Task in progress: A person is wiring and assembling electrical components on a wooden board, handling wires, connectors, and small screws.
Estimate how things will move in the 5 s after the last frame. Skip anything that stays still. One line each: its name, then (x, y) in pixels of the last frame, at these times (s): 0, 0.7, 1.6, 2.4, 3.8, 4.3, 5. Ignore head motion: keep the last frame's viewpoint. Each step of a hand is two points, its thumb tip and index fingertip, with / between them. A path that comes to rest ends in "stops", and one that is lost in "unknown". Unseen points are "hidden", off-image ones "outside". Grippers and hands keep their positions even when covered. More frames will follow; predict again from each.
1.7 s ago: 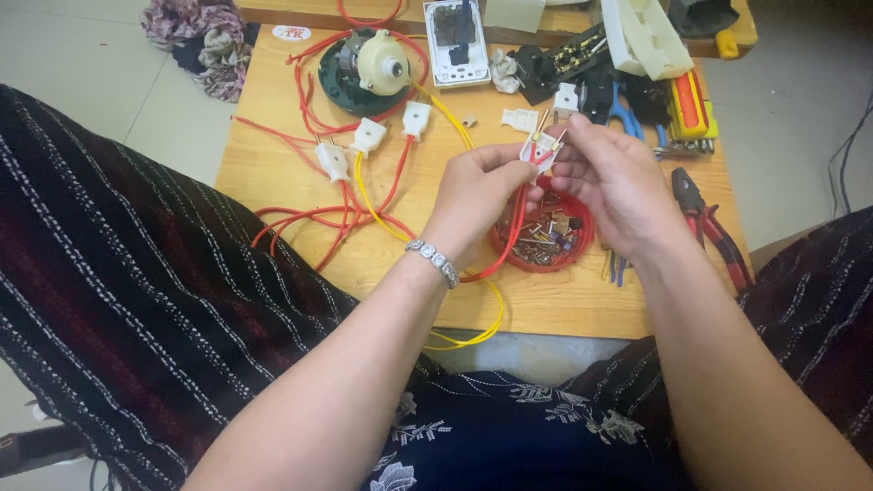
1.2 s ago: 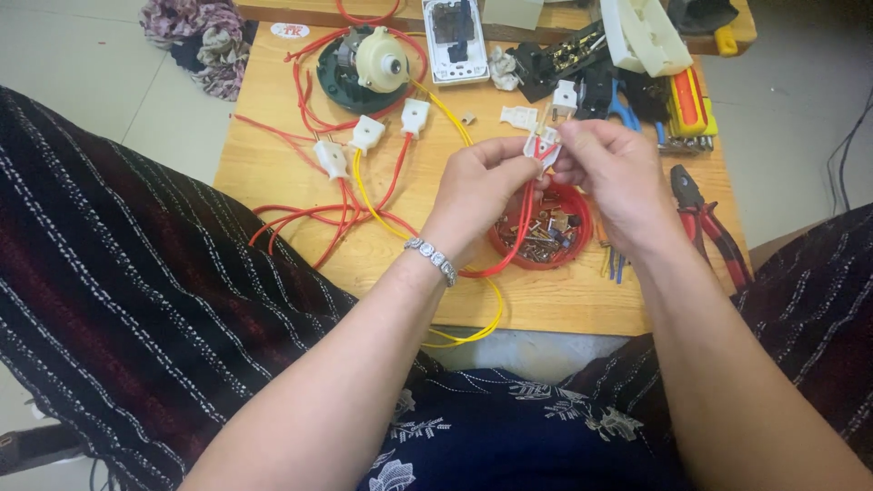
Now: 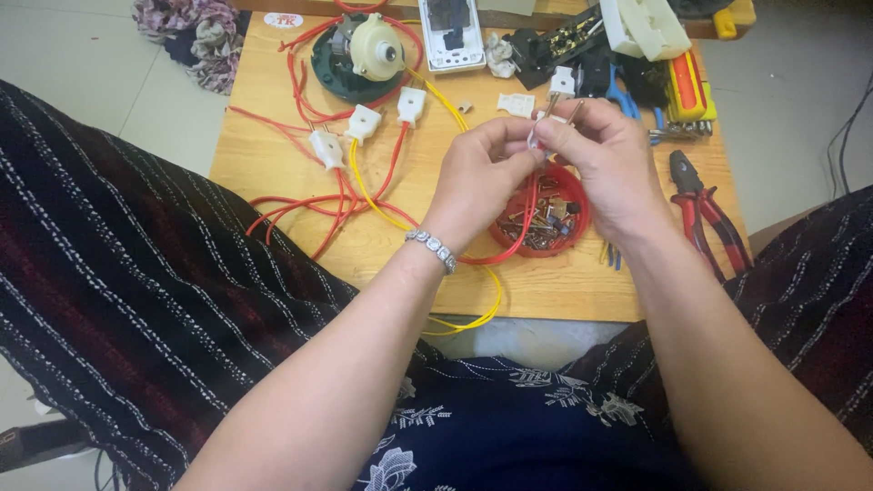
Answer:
white two-pin plug with red cord: (544, 131) (533, 133) (481, 115) (524, 134) (535, 121) (537, 126) (548, 117)
left hand: (537, 157)/(540, 132) (528, 156)/(525, 135) (484, 130)/(476, 115) (519, 157)/(516, 121) (522, 150)/(526, 112) (523, 157)/(532, 117) (530, 147)/(537, 110)
right hand: (529, 124)/(539, 115) (529, 121)/(532, 117) (542, 192)/(540, 185) (541, 156)/(533, 146) (540, 141)/(540, 132) (541, 149)/(544, 142) (541, 137)/(560, 118)

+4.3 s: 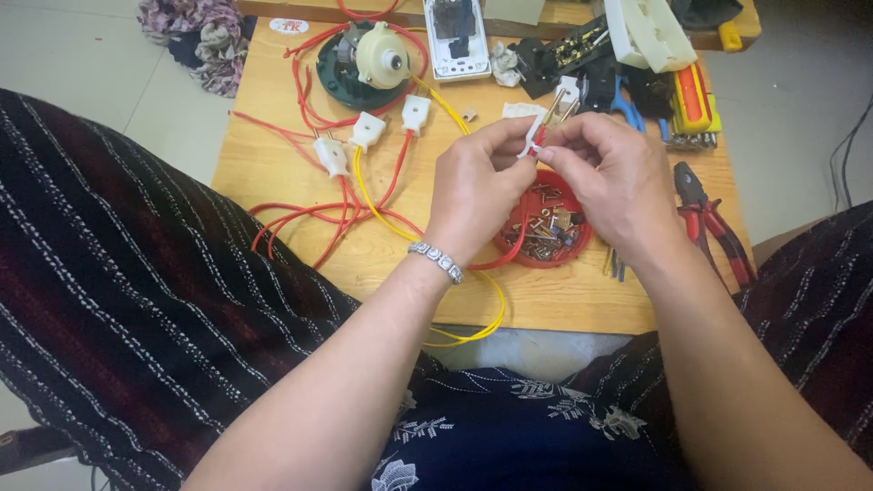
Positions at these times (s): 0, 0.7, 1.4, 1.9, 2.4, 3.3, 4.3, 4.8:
white two-pin plug with red cord: (542, 134) (553, 124) (520, 111) (495, 109) (481, 112) (490, 126) (464, 119) (415, 103)
left hand: (527, 165)/(537, 125) (535, 154)/(542, 117) (514, 140)/(513, 104) (506, 128)/(492, 95) (505, 119)/(493, 112) (520, 117)/(505, 119) (451, 93)/(462, 115) (442, 104)/(425, 67)
right hand: (545, 157)/(548, 150) (546, 144)/(564, 126) (543, 151)/(545, 118) (513, 166)/(507, 171) (515, 150)/(510, 158) (511, 154)/(508, 162) (562, 143)/(554, 148) (571, 171)/(573, 170)

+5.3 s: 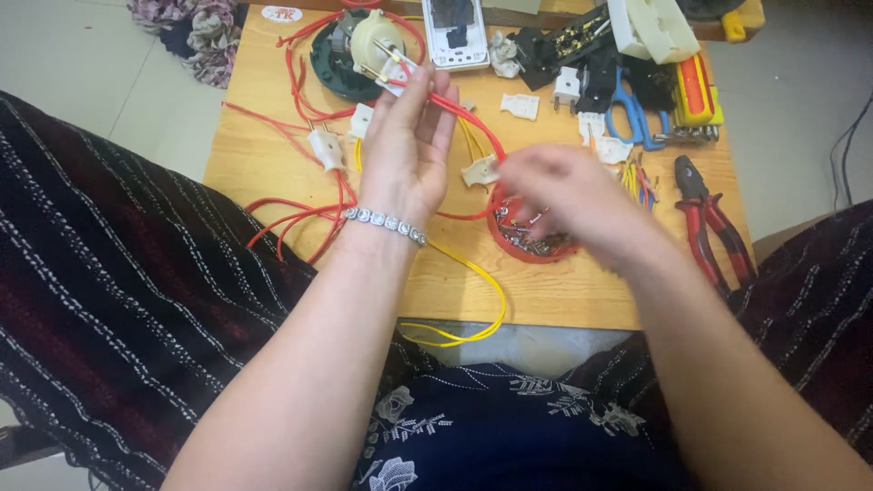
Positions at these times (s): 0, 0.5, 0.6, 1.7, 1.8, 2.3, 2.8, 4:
white two-pin plug with red cord: (398, 75) (345, 43) (340, 44) (360, 10) (401, 37) (416, 104) (374, 52) (325, 26)
left hand: (415, 76)/(417, 67) (362, 46)/(362, 34) (358, 45)/(357, 35) (380, 16)/outside (400, 37)/(429, 33) (440, 122)/(425, 107) (395, 62)/(394, 51) (347, 37)/(343, 24)
right hand: (507, 173)/(497, 173) (514, 151)/(502, 164) (511, 156)/(494, 163) (447, 206)/(426, 195) (446, 199)/(441, 185) (482, 163)/(469, 182) (556, 251)/(562, 283) (510, 303)/(481, 300)

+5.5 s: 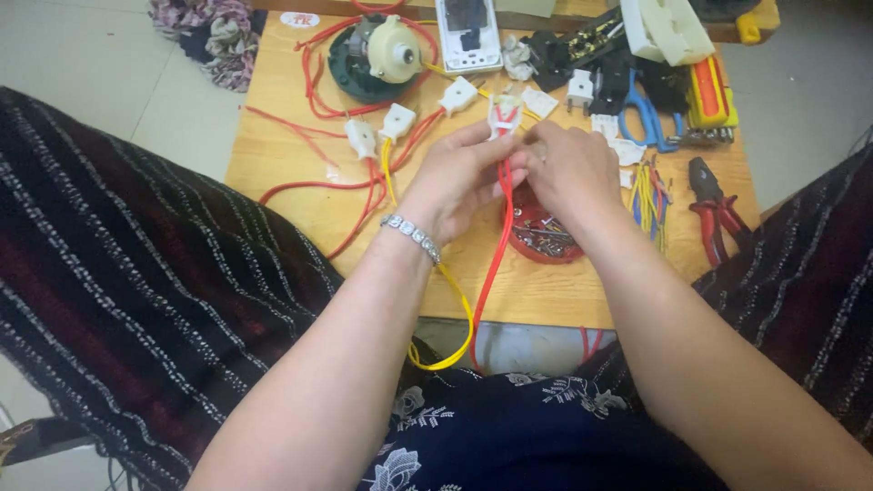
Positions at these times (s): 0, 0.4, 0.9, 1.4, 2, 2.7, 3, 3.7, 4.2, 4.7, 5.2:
white two-pin plug with red cord: (505, 116) (501, 100) (475, 103) (491, 97) (491, 98) (505, 103) (525, 97) (519, 95) (532, 98) (532, 98) (523, 117)
white plastic plug cover: hidden (556, 145) (576, 132) (541, 83) (620, 38) (522, 98) (526, 96) (520, 94) (531, 97) (531, 97) (523, 117)
left hand: (515, 136)/(501, 127) (504, 125)/(484, 114) (478, 126)/(457, 117) (488, 126)/(489, 100) (489, 126)/(491, 103) (500, 132)/(503, 106) (509, 134)/(509, 103) (514, 121)/(508, 100) (522, 126)/(525, 99) (522, 122)/(532, 107) (523, 135)/(512, 135)
right hand: (524, 153)/(527, 142) (543, 150)/(561, 136) (563, 139)/(575, 124) (529, 112)/(529, 89) (631, 70)/(569, 20) (542, 97)/(535, 68) (548, 97)/(559, 69) (544, 97)/(545, 79) (541, 104)/(540, 74) (542, 102)/(541, 75) (545, 96)/(536, 118)

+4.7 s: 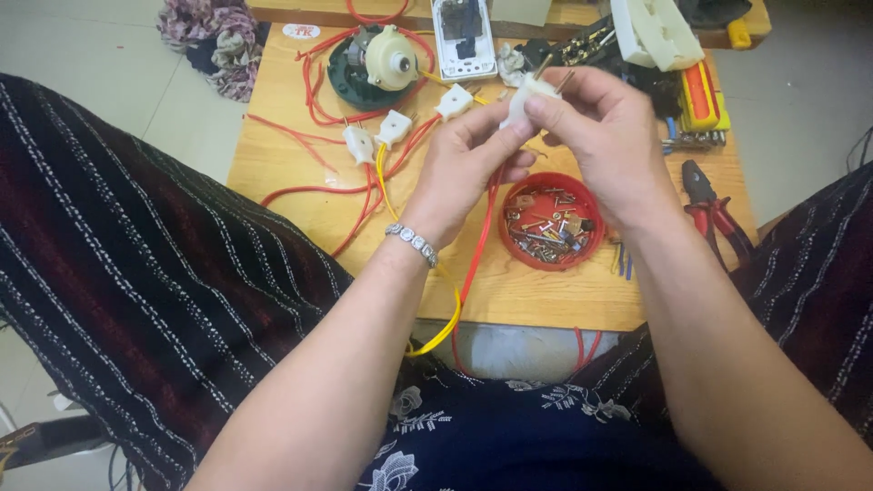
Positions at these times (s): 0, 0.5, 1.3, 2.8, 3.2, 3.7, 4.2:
white two-pin plug with red cord: (531, 104) (523, 122) (544, 136) (521, 165) (520, 165) (515, 160) (516, 158)
white plastic plug cover: (528, 102) (523, 122) (544, 136) (521, 165) (520, 165) (515, 160) (516, 158)
left hand: (520, 127)/(531, 112) (522, 140)/(512, 139) (535, 153)/(526, 135) (502, 176)/(505, 179) (500, 177)/(505, 180) (500, 176)/(500, 173) (502, 174)/(503, 170)
right hand: (540, 107)/(538, 81) (543, 102)/(535, 123) (556, 120)/(550, 117) (595, 213)/(583, 217) (604, 218)/(589, 215) (596, 207)/(575, 201) (597, 206)/(582, 201)

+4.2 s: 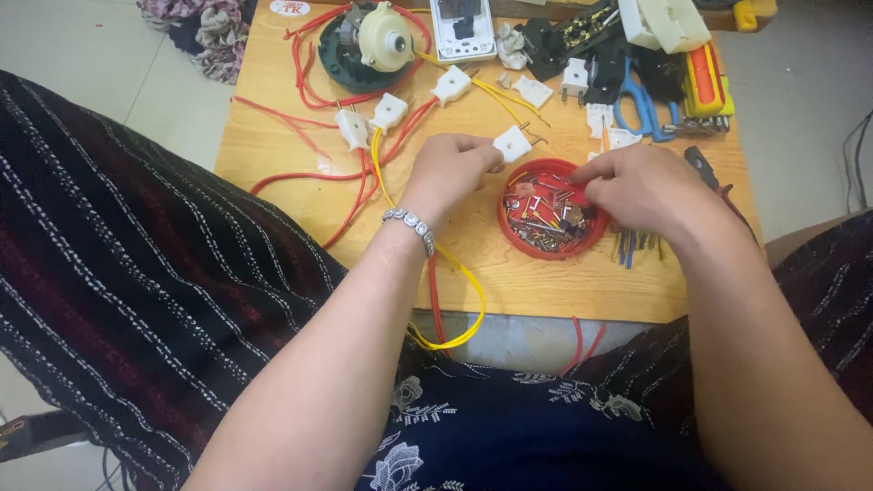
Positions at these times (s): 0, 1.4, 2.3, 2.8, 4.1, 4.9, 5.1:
right hand: (596, 194)/(580, 189) (580, 191)/(570, 189) (579, 171)/(565, 167) (567, 184)/(557, 181) (528, 162)/(527, 156) (560, 187)/(543, 185) (567, 186)/(550, 184)

